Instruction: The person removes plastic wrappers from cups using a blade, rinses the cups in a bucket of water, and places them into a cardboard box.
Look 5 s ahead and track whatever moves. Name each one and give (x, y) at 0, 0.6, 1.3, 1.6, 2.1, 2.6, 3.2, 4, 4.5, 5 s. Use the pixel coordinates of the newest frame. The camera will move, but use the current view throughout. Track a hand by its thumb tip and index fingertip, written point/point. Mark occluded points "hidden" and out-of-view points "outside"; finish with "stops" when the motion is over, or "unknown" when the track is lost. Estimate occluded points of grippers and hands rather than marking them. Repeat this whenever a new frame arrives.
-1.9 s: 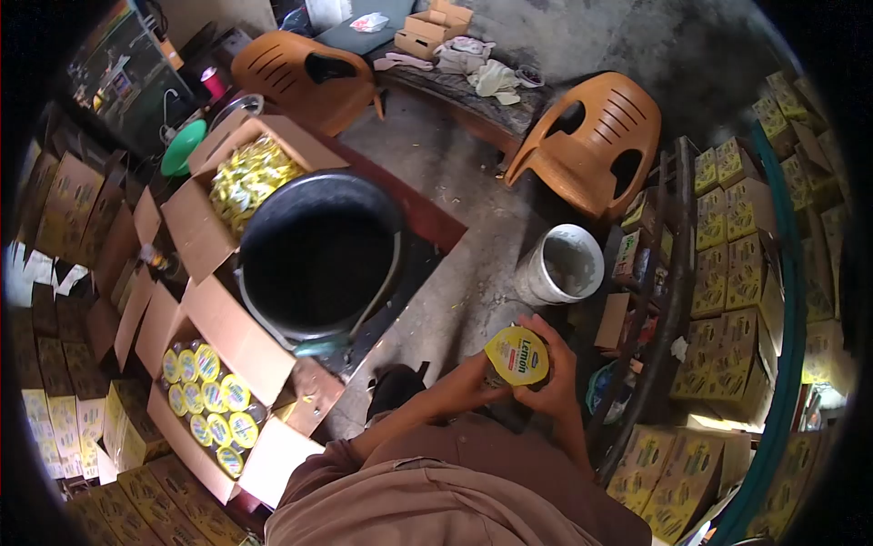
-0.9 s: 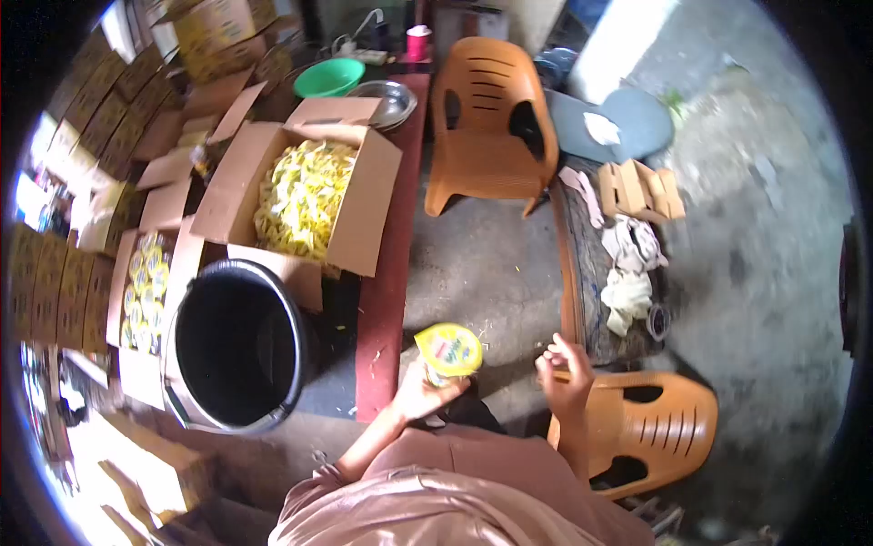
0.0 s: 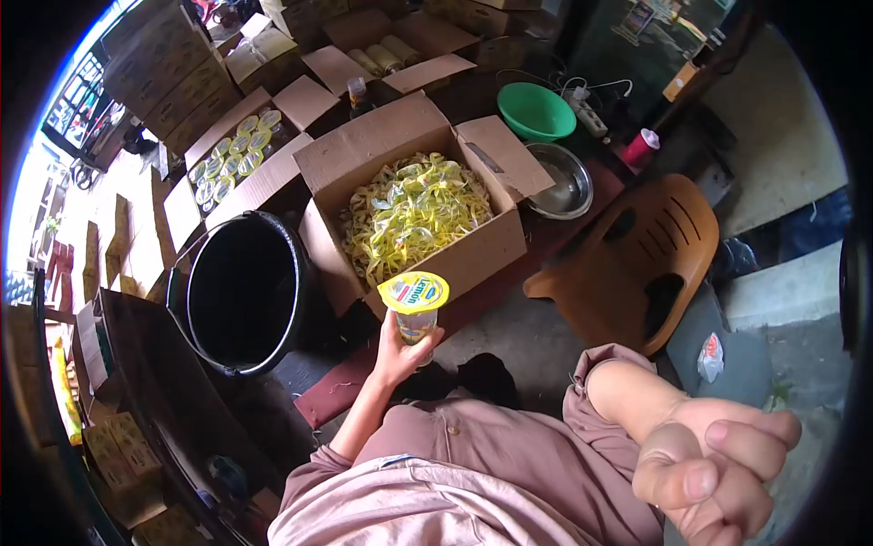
clear plastic cup with yellow rim: (416, 311) (382, 330) (222, 303) (232, 297) (237, 298) (237, 298) (241, 297) (235, 294) stops
flat metal blade: (484, 156) (481, 155) (416, 135) (253, 237) (224, 278) (227, 290) (235, 291) (244, 248) (223, 290) (227, 292)
yellow printed film lid: (415, 291) (354, 320) (215, 290) (224, 289) (235, 295) (235, 295) (239, 295) (229, 287) stops
left hand: (435, 333)/(416, 303) (393, 323)/(379, 316) (248, 298)/(226, 288) (251, 286)/(239, 280) (254, 290)/(233, 279) (258, 291)/(232, 280) (259, 291)/(236, 280) (252, 287)/(217, 284) (244, 285)/(209, 297) (246, 286)/(211, 296)
right hand: (703, 477)/(727, 517) (492, 163)/(499, 164) (422, 153)/(421, 142) (281, 244)/(254, 222) (254, 266)/(231, 272) (261, 284)/(239, 287) (263, 284)/(240, 288) (274, 241)/(253, 240) (244, 285)/(229, 286) (248, 287)/(236, 287)

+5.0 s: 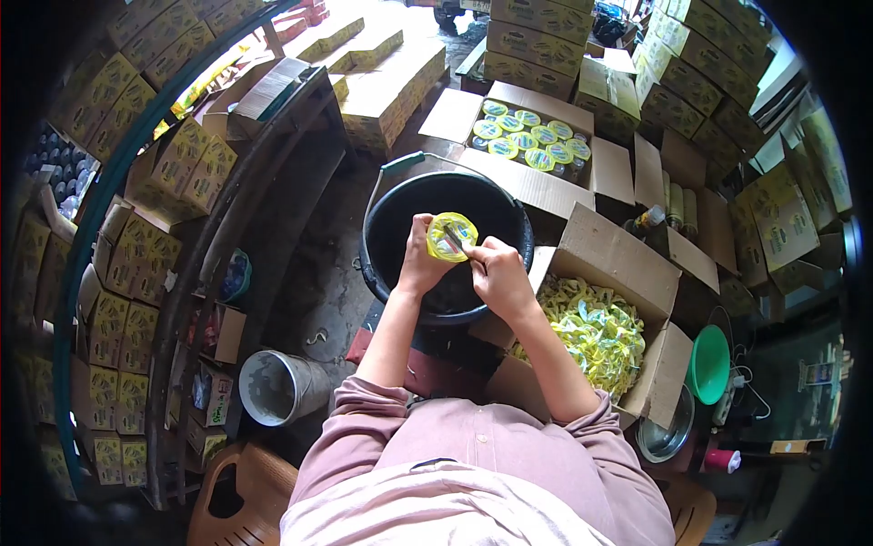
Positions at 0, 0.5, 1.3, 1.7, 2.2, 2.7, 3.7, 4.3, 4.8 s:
clear plastic cup with yellow rim: (450, 240) (451, 242) (441, 257) (422, 269) (408, 229) (411, 263) (423, 289) (426, 289) (436, 282)
flat metal blade: (456, 240) (462, 251) (507, 284) (507, 288) (508, 287) (514, 285) (555, 311) (562, 338) (560, 345)
yellow printed film lid: (452, 236) (452, 238) (457, 251) (455, 268) (444, 238) (440, 262) (435, 293) (439, 294) (446, 284)
left hand: (467, 251)/(436, 220) (462, 253)/(435, 222) (454, 267)/(445, 234) (438, 276)/(447, 248) (425, 239)/(427, 223) (425, 277)/(424, 243) (436, 302)/(424, 277) (438, 296)/(425, 275) (442, 300)/(430, 271)
right hand: (477, 262)/(467, 248) (488, 273)/(476, 263) (520, 310)/(518, 288) (518, 312)/(517, 292) (520, 310)/(518, 290) (526, 312)/(527, 290) (553, 340)/(562, 319) (560, 367)/(567, 347) (559, 373)/(567, 350)

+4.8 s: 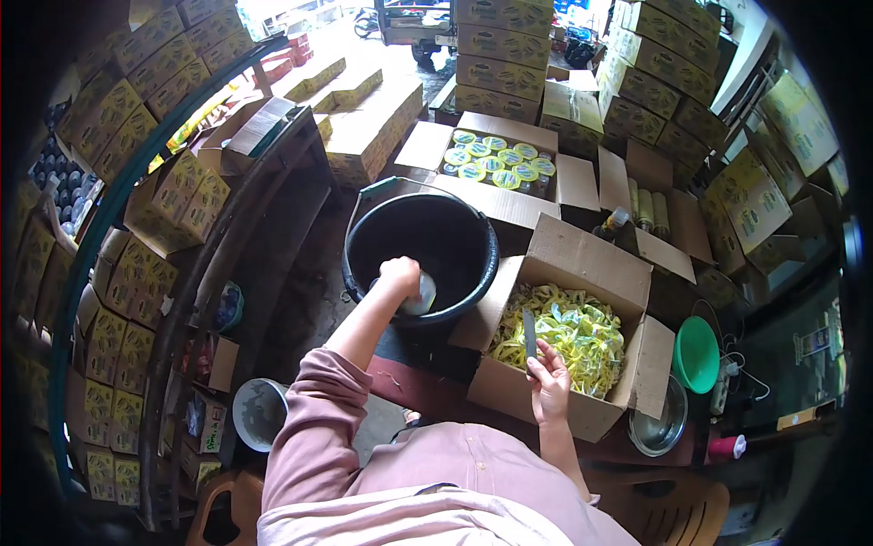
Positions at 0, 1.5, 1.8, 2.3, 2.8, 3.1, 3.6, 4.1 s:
clear plastic cup with yellow rim: (412, 292) (436, 249) (437, 257) (463, 236) (467, 240) (472, 237) (466, 235) (472, 246)
flat metal blade: (529, 336) (588, 365) (579, 347) (572, 255) (499, 228) (501, 227) (483, 228) (496, 232)
yellow printed film lid: (421, 293) (447, 239) (448, 228) (474, 223) (475, 231) (480, 230) (473, 224) (483, 234)
left hand: (418, 307)/(407, 283) (449, 258)/(432, 238) (450, 243)/(429, 227) (475, 254)/(456, 218) (484, 261)/(463, 218) (487, 260)/(469, 214) (482, 255)/(464, 217) (481, 267)/(470, 233)
right hand: (530, 361)/(537, 341) (585, 386)/(589, 368) (577, 367)/(581, 351) (568, 279)/(574, 266) (538, 238)/(529, 231) (533, 241)/(525, 230) (512, 239)/(503, 221) (514, 239)/(501, 210)

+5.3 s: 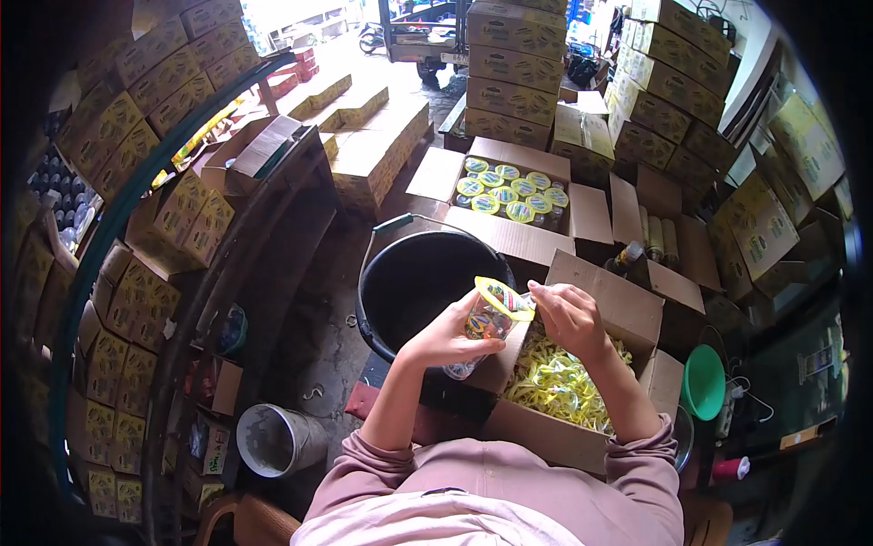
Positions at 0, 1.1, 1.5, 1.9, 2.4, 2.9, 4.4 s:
clear plastic cup with yellow rim: (486, 325) (492, 347) (505, 361) (533, 374) (605, 386) (632, 384) (645, 391)
yellow printed film lid: (503, 299) (512, 319) (524, 334) (556, 348) (613, 378) (639, 375) (656, 375)
left hand: (504, 343)/(505, 302) (499, 370)/(514, 332) (498, 378)/(528, 372) (541, 380)/(550, 340) (610, 404)/(605, 363) (636, 402)/(635, 369) (654, 408)/(655, 374)
right hand: (541, 303)/(533, 283) (535, 324)/(532, 301) (542, 333)/(540, 311) (578, 354)/(582, 334) (628, 386)/(633, 369) (655, 382)/(663, 366) (666, 375)/(672, 363)

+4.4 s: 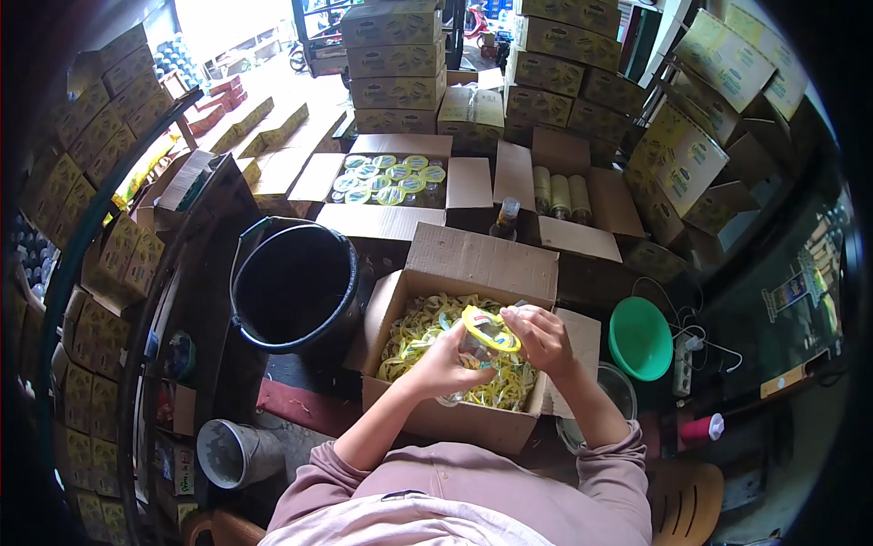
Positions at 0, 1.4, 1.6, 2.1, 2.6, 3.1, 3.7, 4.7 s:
clear plastic cup with yellow rim: (477, 349) (456, 372) (410, 349) (371, 326) (321, 323) (309, 310) (311, 294) (319, 298)
flat metal blade: hidden hidden (506, 365) (470, 324) (377, 319) (359, 303) (341, 292) (348, 289)
yellow printed film lid: (491, 329) (494, 280) hidden hidden hidden hidden hidden hidden
left hand: (494, 370)/(493, 328) (434, 415)/(489, 384) (401, 375)/(435, 324) (396, 350)/(363, 301) (336, 358)/(312, 300) (324, 339)/(303, 286) (330, 327)/(298, 276) (345, 326)/(299, 282)
right hand: (510, 329)/(506, 312) (518, 305)/(509, 284) (533, 355)/(511, 312) (472, 348)/(473, 337) (375, 343)/(384, 317) (354, 327)/(361, 311) (339, 310)/(341, 304) (346, 311)/(344, 304)

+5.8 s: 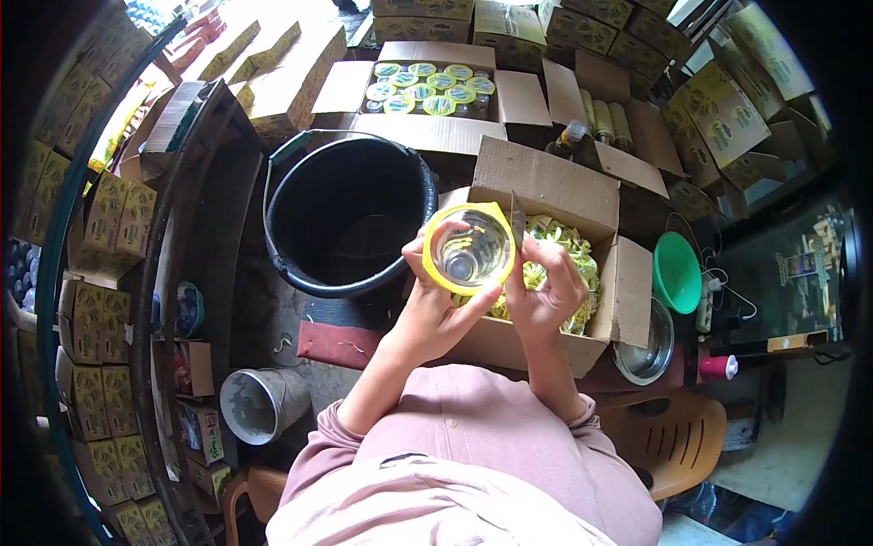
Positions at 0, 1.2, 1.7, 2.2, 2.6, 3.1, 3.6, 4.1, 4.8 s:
clear plastic cup with yellow rim: (468, 251) (476, 251) (472, 250) (480, 263) (476, 252) (490, 252) (526, 283) (539, 281) (552, 271)
flat metal blade: (517, 224) (522, 228) (516, 233) (519, 229) (524, 241) (538, 242) (564, 250) (583, 262) (595, 255)
left hand: (496, 291)/(455, 228) (495, 290)/(458, 222) (491, 288)/(449, 219) (494, 306)/(471, 229) (484, 292)/(465, 218) (495, 293)/(489, 219) (537, 335)/(535, 251) (549, 313)/(539, 254) (553, 308)/(561, 247)
right hand: (512, 247)/(522, 239) (520, 251)/(527, 240) (517, 257)/(523, 249) (523, 254)/(529, 245) (521, 266)/(529, 264) (536, 266)/(544, 258) (564, 279)/(572, 269) (581, 286)/(589, 280) (591, 278)/(601, 273)

